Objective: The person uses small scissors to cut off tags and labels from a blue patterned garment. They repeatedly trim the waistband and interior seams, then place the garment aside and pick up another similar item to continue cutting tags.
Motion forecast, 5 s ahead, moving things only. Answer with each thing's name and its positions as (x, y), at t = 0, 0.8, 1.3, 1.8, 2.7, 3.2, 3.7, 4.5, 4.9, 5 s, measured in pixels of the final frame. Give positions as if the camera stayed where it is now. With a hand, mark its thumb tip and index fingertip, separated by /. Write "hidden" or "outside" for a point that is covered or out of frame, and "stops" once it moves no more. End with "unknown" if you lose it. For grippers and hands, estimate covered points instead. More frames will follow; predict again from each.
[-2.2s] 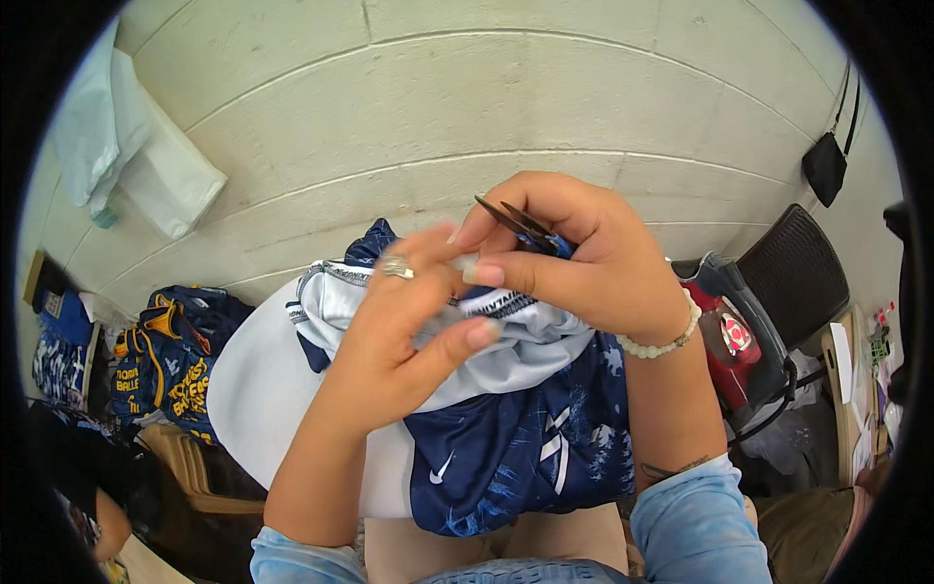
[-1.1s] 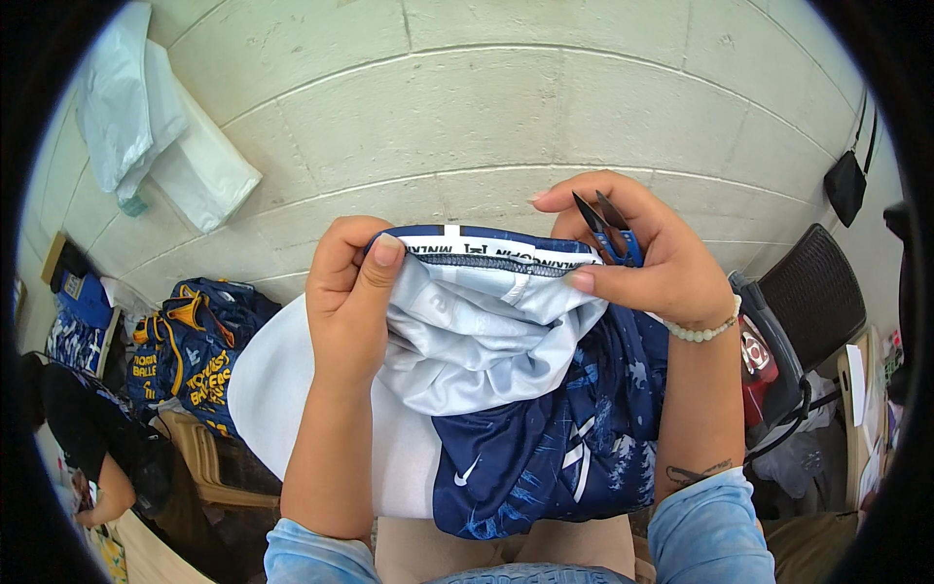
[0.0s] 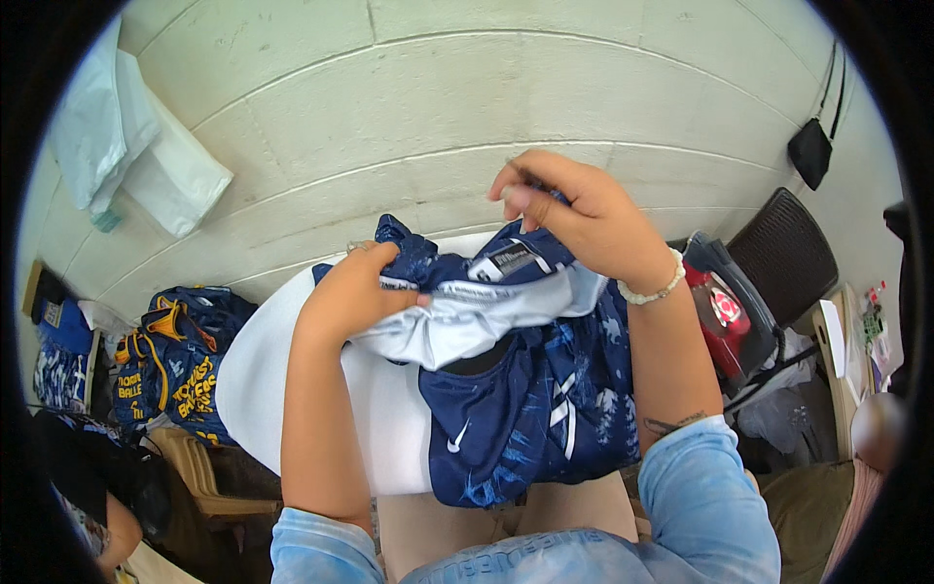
small blue-handled thread scissors: (543, 190) hidden hidden hidden hidden hidden (539, 213) (600, 194) (519, 282) (481, 306)
blue patterned garment with white interior and waistband: (470, 292) (351, 244) (848, 462) hidden hidden hidden hidden hidden hidden hidden
blue patterned jersey with black collar: (528, 413) (528, 413) (528, 413) (528, 413) (528, 413) (558, 398) (535, 366) (530, 353) (541, 357) (551, 359)
left hand: (424, 307)/(393, 258) (330, 215)/(371, 187) (434, 246)/(438, 204) (399, 211)/(403, 185) (426, 246)/(434, 229) (479, 276)/(483, 260) (498, 356)/(494, 289) (411, 294)/(418, 273) (443, 341)/(446, 309) (447, 336)/(446, 303)
right hand: (515, 196)/(503, 197) (385, 322)/(410, 193) unknown

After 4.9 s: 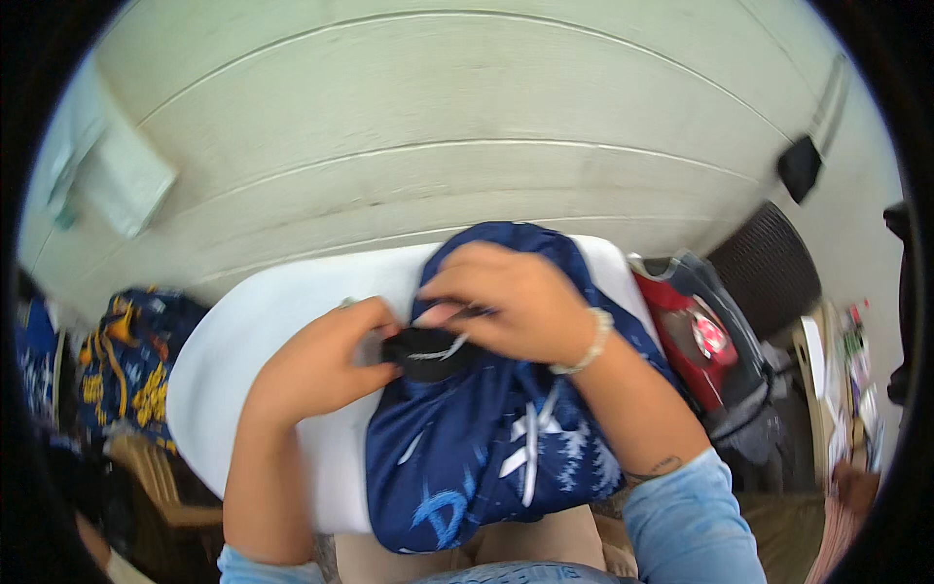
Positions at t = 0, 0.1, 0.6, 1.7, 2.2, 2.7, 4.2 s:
small blue-handled thread scissors: (473, 311) (426, 341) (425, 341) (519, 253) (496, 288) (508, 271) (524, 227)
blue patterned jersey with black collar: (496, 401) (498, 405) (501, 402) (483, 399) (466, 389) (468, 406) (461, 384)
left hand: (386, 372)/(390, 335) (390, 369)/(388, 331) (386, 365)/(387, 334) (401, 408)/(401, 363) (401, 327)/(366, 257) (409, 386)/(439, 364) (359, 298)/(344, 285)
right hand: (440, 320)/(445, 296) (419, 366)/(422, 325) (421, 382)/(428, 331) (477, 250)/(484, 240) (457, 291)/(473, 277) (466, 262)/(477, 250) (490, 237)/(498, 234)

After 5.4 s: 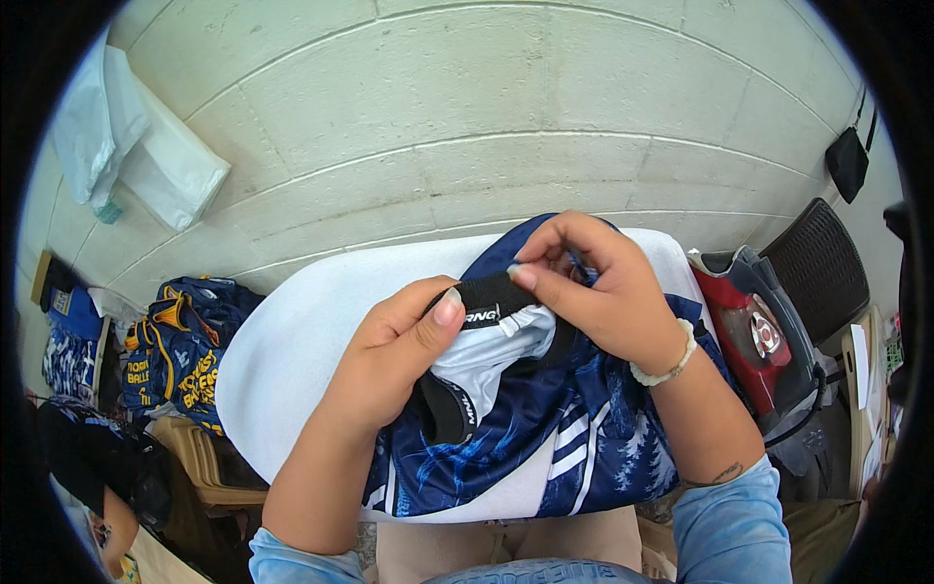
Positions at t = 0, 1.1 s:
small blue-handled thread scissors: (572, 263) (600, 248)
blue patterned jersey with black collar: (522, 391) (513, 367)
left hand: (453, 298)/(480, 308) (416, 291)/(414, 244)
right hand: (528, 277)/(532, 260) (567, 285)/(579, 266)

